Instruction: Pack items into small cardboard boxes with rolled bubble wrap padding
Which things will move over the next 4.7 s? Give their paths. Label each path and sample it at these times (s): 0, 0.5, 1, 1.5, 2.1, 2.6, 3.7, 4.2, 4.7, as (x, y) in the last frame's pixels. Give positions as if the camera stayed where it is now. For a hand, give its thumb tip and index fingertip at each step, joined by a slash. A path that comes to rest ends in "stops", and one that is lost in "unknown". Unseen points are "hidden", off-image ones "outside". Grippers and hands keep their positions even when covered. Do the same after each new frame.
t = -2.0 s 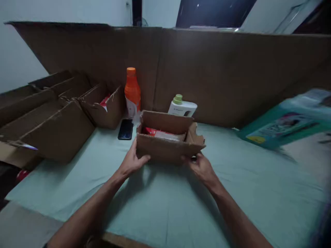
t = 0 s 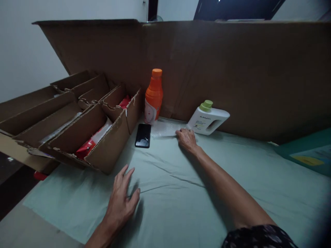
small cardboard box with red packets: (92, 140) (92, 140) (92, 140) (92, 140) (92, 140) (92, 140) (69, 179) (73, 192) (94, 139)
long bubble wrap strip: (170, 130) (205, 165) (204, 165) (206, 164) (174, 130) (174, 126) (179, 128) stops
bubble wrap roll: (102, 131) (102, 131) (102, 131) (102, 131) (102, 131) (102, 131) (84, 173) (91, 181) (178, 127)
left hand: (135, 186)/(134, 169) (150, 140)/(142, 129) (151, 140)/(142, 128) (150, 148)/(139, 132) (144, 159)/(135, 142) (144, 160)/(136, 143) (30, 211)/(34, 194) (29, 232)/(36, 207) (95, 175)/(87, 163)
right hand: (176, 138)/(177, 135) (212, 179)/(211, 176) (213, 179)/(211, 176) (212, 178)/(211, 176) (181, 141)/(182, 140) (175, 138)/(173, 135) (80, 205)/(65, 199) (122, 184)/(120, 164) (121, 139)/(116, 132)

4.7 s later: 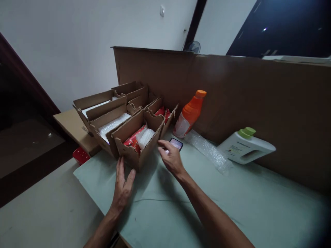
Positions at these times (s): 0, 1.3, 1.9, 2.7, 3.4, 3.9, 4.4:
short bubble wrap roll: hidden hidden (168, 107) (185, 120) (202, 132) stops
bubble wrap roll: hidden hidden hidden hidden (183, 94) (190, 126) (196, 155)
square bubble wrap sheet: (114, 126) (114, 126) (114, 126) (114, 126) (114, 126) (114, 126) (134, 82)
left hand: (133, 170)/(125, 157) (164, 178)/(165, 181) stops
right hand: (160, 144)/(156, 138) (162, 111)/(159, 112) (174, 102)/(172, 100) (138, 106)/(139, 104) (185, 97)/(189, 102) (124, 119)/(123, 116) (137, 91)/(137, 90)

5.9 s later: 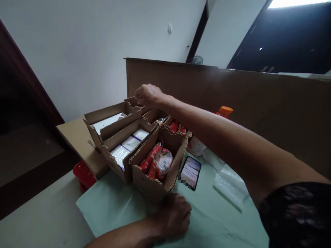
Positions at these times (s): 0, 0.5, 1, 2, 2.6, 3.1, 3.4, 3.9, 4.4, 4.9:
small cardboard box with red packets: (158, 164) (158, 164) (158, 164) (158, 164) (158, 164) (158, 164) (158, 164) (158, 164) (139, 208) (124, 239)
long bubble wrap strip: hidden hidden hidden hidden hidden (193, 90) (235, 154) stops

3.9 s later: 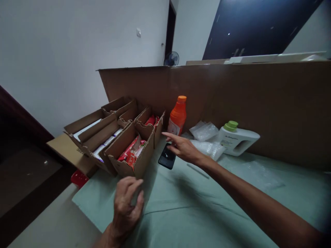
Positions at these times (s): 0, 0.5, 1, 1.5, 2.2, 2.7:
small cardboard box with red packets: (130, 152) (115, 181) (108, 206) (243, 204) (238, 182) (226, 174)
square bubble wrap sheet: (260, 176) (260, 176) (260, 176) (260, 176) (260, 176) (271, 175)
left hand: (141, 188)/(145, 178) (111, 208)/(77, 199) (108, 228)/(92, 216) (215, 224)/(201, 195) (213, 195)/(203, 176) (205, 198)/(191, 176)
right hand: (169, 147)/(161, 134) (145, 173)/(139, 168) (153, 220)/(150, 188) outside/(276, 229) (271, 227)/(259, 210) (272, 189)/(260, 183)

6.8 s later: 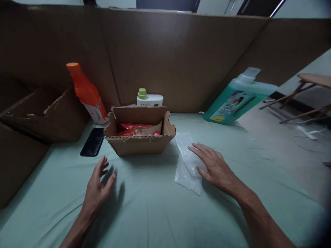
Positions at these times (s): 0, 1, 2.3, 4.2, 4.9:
square bubble wrap sheet: (189, 153) (129, 202) (141, 199) (139, 198) (92, 203)
long bubble wrap strip: (187, 176) (187, 176) (186, 170) (208, 191) (216, 190)
left hand: (116, 172)/(106, 156) (103, 209)/(97, 185) (124, 207)/(129, 192) (102, 204)/(102, 196) (62, 202)/(59, 198)
right hand: (196, 163)/(184, 148) (151, 215)/(144, 202) (191, 191)/(186, 182) (231, 181)/(226, 172) (163, 187)/(161, 177)

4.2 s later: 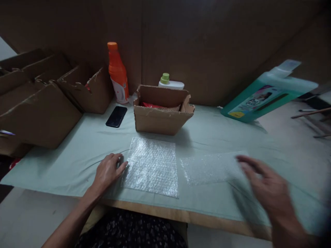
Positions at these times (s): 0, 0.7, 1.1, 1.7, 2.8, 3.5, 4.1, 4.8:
square bubble wrap sheet: (152, 165) (117, 159) (111, 159) (101, 158) (86, 183) (160, 168) (172, 212) (161, 225)
long bubble wrap strip: (215, 168) (224, 165) (202, 166) (145, 159) (145, 159) (148, 164) (151, 168) (143, 179)
left hand: (124, 162)/(123, 158) (98, 152)/(94, 151) unknown
right hand: (240, 163)/(236, 157) (175, 158)/(174, 152) (175, 167)/(172, 165) (131, 156)/(130, 149) (107, 175)/(106, 165) (180, 160)/(181, 149) (174, 187)/(169, 170) (168, 236)/(159, 215)

